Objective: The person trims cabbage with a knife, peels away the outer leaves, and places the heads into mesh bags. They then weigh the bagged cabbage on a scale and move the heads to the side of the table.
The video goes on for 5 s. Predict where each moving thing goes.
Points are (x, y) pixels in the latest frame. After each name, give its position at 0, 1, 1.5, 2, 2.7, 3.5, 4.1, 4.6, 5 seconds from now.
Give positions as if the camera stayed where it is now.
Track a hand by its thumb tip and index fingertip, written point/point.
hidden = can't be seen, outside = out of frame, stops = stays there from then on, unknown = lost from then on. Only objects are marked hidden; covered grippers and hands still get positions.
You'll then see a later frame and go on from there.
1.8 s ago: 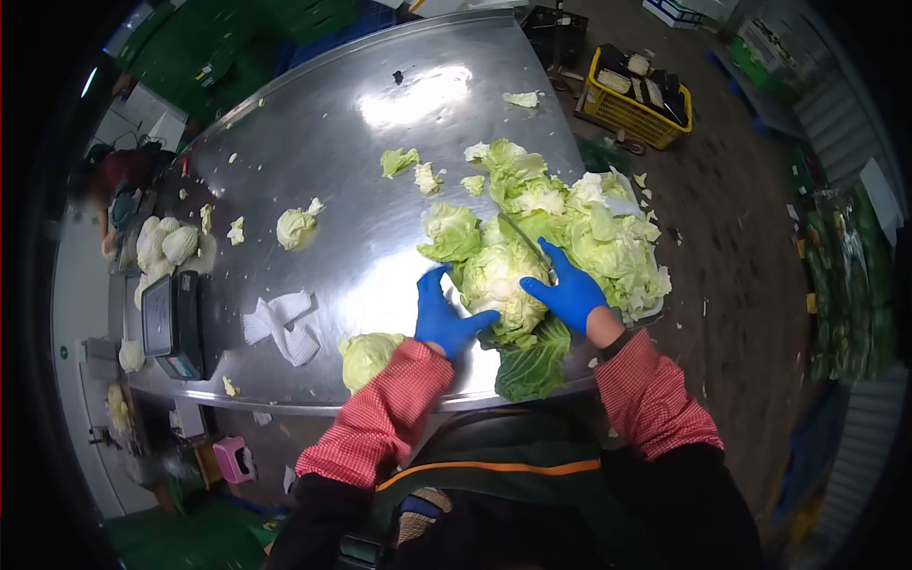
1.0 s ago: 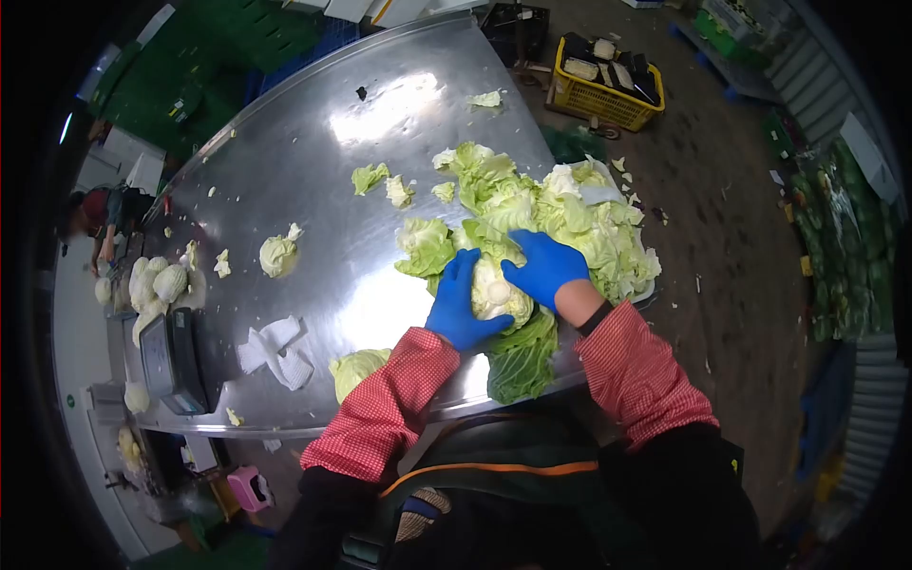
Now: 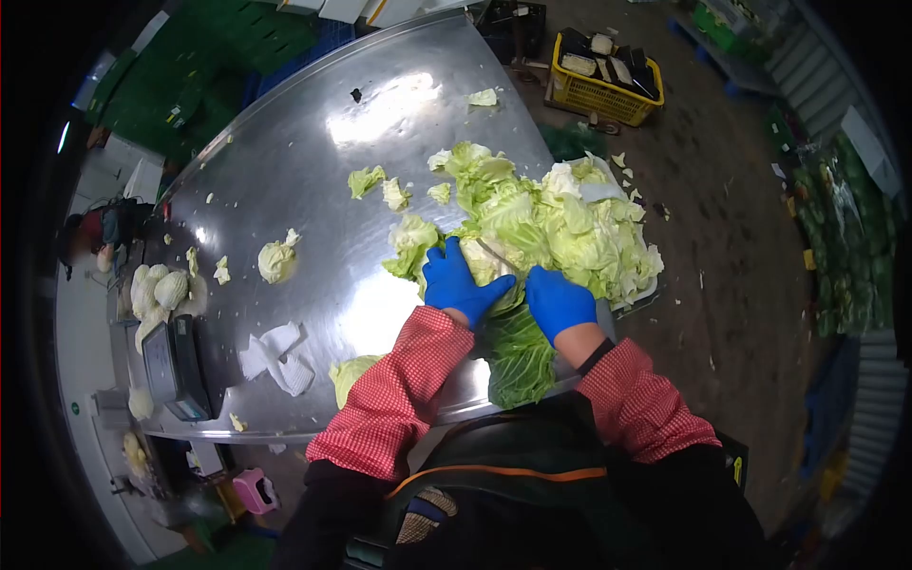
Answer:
pale green cabbage head: (486, 266) (464, 311) (468, 331) (466, 286) (489, 268) (466, 291) (433, 288) (445, 286) (453, 292)
curved steel knife: (503, 259) (482, 247) (473, 242) (484, 253) (501, 270) (533, 223) (561, 182) (496, 289) (480, 252)
left hand: (507, 284)/(451, 239) (469, 318)/(426, 270) (484, 356)/(454, 298) (449, 304)/(436, 310) (505, 293)/(456, 243) (476, 318)/(433, 260) (388, 286)/(424, 271) (397, 285)/(434, 271) (404, 290)/(435, 285)
right hand: (533, 285)/(540, 282) (530, 278)/(540, 254) (503, 269)/(507, 254) (479, 303)/(503, 251) (531, 301)/(535, 298) (517, 267)/(528, 250) (546, 231)/(565, 209) (489, 299)/(495, 282) (479, 312)/(501, 254)

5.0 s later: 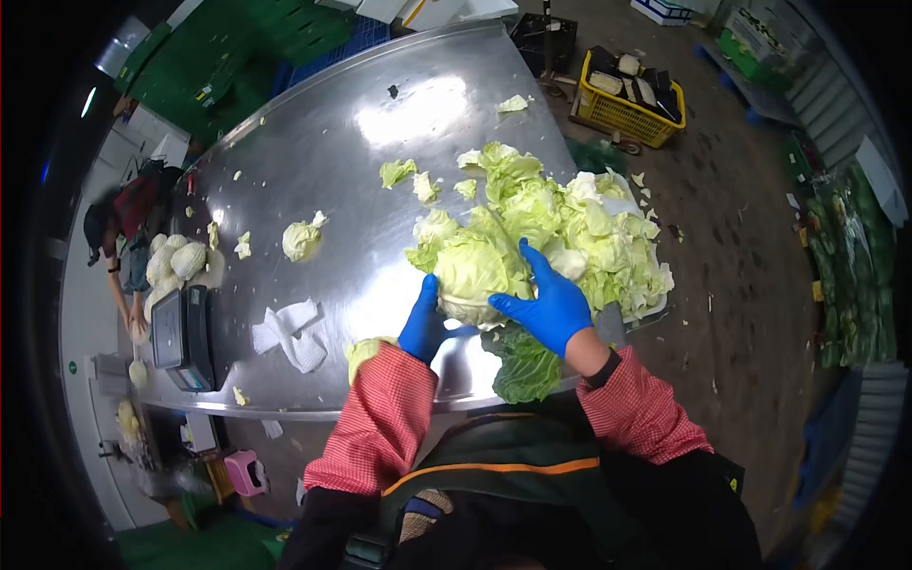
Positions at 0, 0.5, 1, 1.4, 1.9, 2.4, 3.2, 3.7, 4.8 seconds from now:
pale green cabbage head: (477, 276) (452, 289) (444, 302) (447, 308) (461, 302) (462, 315) (456, 300) (456, 308) (449, 307)
curved steel knife: (507, 239) (536, 252) (510, 238) (516, 241) (461, 247) (450, 300) (481, 271) (497, 251) (471, 278)
left hand: (431, 270)/(458, 272) (405, 290)/(431, 273) (391, 286)/(434, 267) (419, 285)/(449, 265) (415, 282)/(453, 276) (441, 288)/(457, 282) (410, 281)/(454, 271) (403, 286)/(451, 273) (403, 291)/(441, 282)
right hand: (502, 295)/(526, 244) (543, 289)/(549, 270) (505, 273)/(495, 282) (507, 274)/(510, 277) (474, 305)/(470, 253) (489, 323)/(475, 296) (502, 323)/(499, 313) (495, 292)/(489, 267) (476, 315)/(475, 296)

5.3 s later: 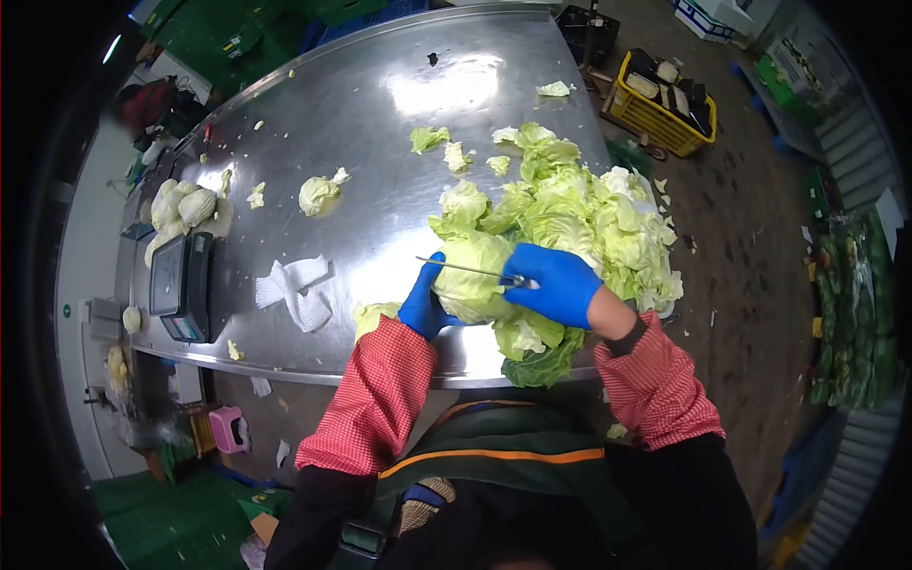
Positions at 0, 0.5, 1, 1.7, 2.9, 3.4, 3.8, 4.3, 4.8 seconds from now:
pale green cabbage head: (475, 276) (483, 255) (466, 266) (475, 260) (465, 265) (458, 259) stops
curved steel knife: (477, 271) (528, 255) (492, 254) hidden (488, 221) (536, 211) (511, 224) (514, 215) (443, 292)
left hand: (436, 251)/(469, 251) (467, 303)/(434, 229) (482, 287)/(433, 237) (491, 285)/(441, 241) (421, 241)/(463, 236) (406, 244)/(458, 238) (410, 246)/(465, 238) (401, 255)/(455, 232) (422, 248)/(469, 238)
right hand: (509, 301)/(505, 273) (531, 239)/(501, 243) (496, 264)/(499, 247) (506, 253)/(514, 247) (500, 271)/(495, 244) (539, 259)/(540, 229) (522, 276)/(523, 259) (521, 270)/(518, 252) (480, 296)/(468, 266)

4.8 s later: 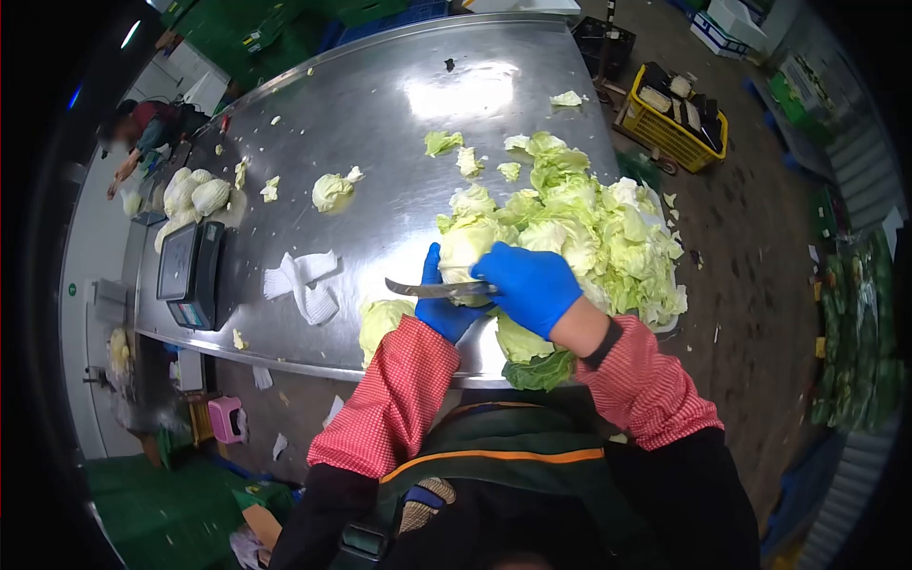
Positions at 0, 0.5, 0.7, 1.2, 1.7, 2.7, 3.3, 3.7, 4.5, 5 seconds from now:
pale green cabbage head: (470, 256) (488, 265) (489, 281) (475, 275) (491, 272) (483, 282) (480, 271) (455, 279) (352, 293) (312, 288)
curved steel knife: (449, 289) (527, 215) (527, 231) (534, 262) (526, 223) (561, 256) (556, 283) (480, 258) (367, 254) (349, 282)
left hand: (430, 247)/(477, 240) (437, 234)/(489, 232) (459, 249)/(490, 241) (438, 248)/(474, 249) (433, 244)/(495, 241) (421, 262)/(464, 244) (418, 265)/(444, 236) (398, 270)/(445, 243) (309, 273)/(348, 258) (277, 279)/(309, 256)
right hand: (485, 296)/(474, 265) (511, 267)/(525, 220) (508, 272)/(520, 225) (556, 297)/(557, 277) (526, 263)/(531, 237) (545, 288)/(543, 276) (538, 273)/(527, 281) (486, 307)/(500, 245) (354, 266)/(360, 228) (333, 303)/(345, 270)

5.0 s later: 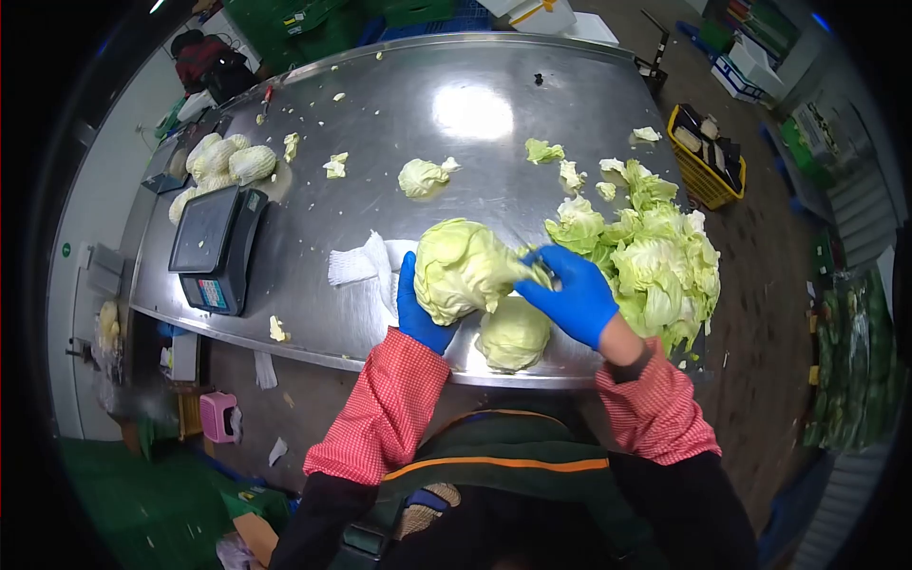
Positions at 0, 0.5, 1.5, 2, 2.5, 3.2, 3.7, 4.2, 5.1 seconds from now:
pale green cabbage head: (462, 269) (508, 257) (335, 302) (302, 290) (302, 290) (302, 290) (302, 290) (337, 310) (295, 280)
curved steel knife: (533, 265) (504, 287) (573, 252) stops
white foam mesh sleeve: (385, 271) (385, 271) (385, 271) (361, 287) (341, 304) (348, 362) (364, 366) (362, 325) (295, 285)
left hand: (412, 252)/(457, 233) (486, 264)/(510, 233) (336, 292)/(308, 282) (328, 270)/(324, 253) (313, 271)/(318, 258) (313, 311)/(332, 303) (326, 370)/(344, 355) (324, 287)/(354, 303) (272, 277)/(285, 274)
right hand: (518, 286)/(528, 252) (545, 294)/(541, 256) (442, 258)/(449, 218) (336, 247)/(352, 240) (324, 257)/(325, 248) (330, 332)/(334, 330) (374, 329)/(369, 327) (376, 294)/(384, 296) (285, 255)/(278, 256)

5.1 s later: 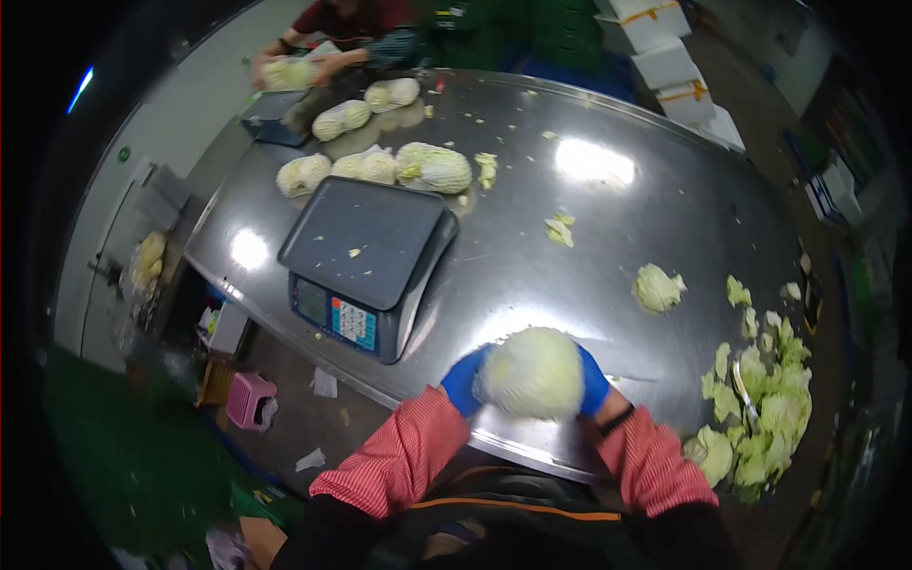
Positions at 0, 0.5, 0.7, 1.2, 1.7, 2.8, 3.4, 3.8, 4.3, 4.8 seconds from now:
pale green cabbage head: (533, 373) (478, 271) (478, 271) (478, 271) (478, 271) (478, 271) (482, 273) (504, 293) (295, 197) (260, 214)
pale green cabbage head: (708, 455) (708, 455) (708, 455) (708, 455) (708, 455) (662, 463) (568, 351) (569, 329) (426, 202) (293, 189)
white foam mesh sleeve: (532, 379) (478, 278) (478, 278) (478, 278) (478, 278) (478, 278) (489, 278) (507, 303) (302, 207) (263, 217)
white foam mesh sleeve: (616, 373) (582, 362) (571, 409) (606, 457) (655, 490) (653, 465) (576, 360) (575, 340) (436, 214) (294, 192)
left hand: (494, 356)/(509, 356) (523, 380)/(526, 379) (580, 372)/(575, 361) (648, 423)/(661, 423) (673, 477)/(676, 479) (650, 429)/(647, 427) (487, 263)/(465, 258) (506, 286)/(486, 257) (281, 196)/(284, 188) (254, 210)/(249, 215)
right hand: (549, 349)/(528, 342) (586, 343)/(596, 328) (598, 366)/(601, 360) (686, 438)/(688, 431) (701, 512)/(692, 494) (688, 438)/(669, 433) (595, 339)/(572, 332) (592, 313)/(569, 304) (450, 176)/(427, 181) (302, 167)/(307, 178)

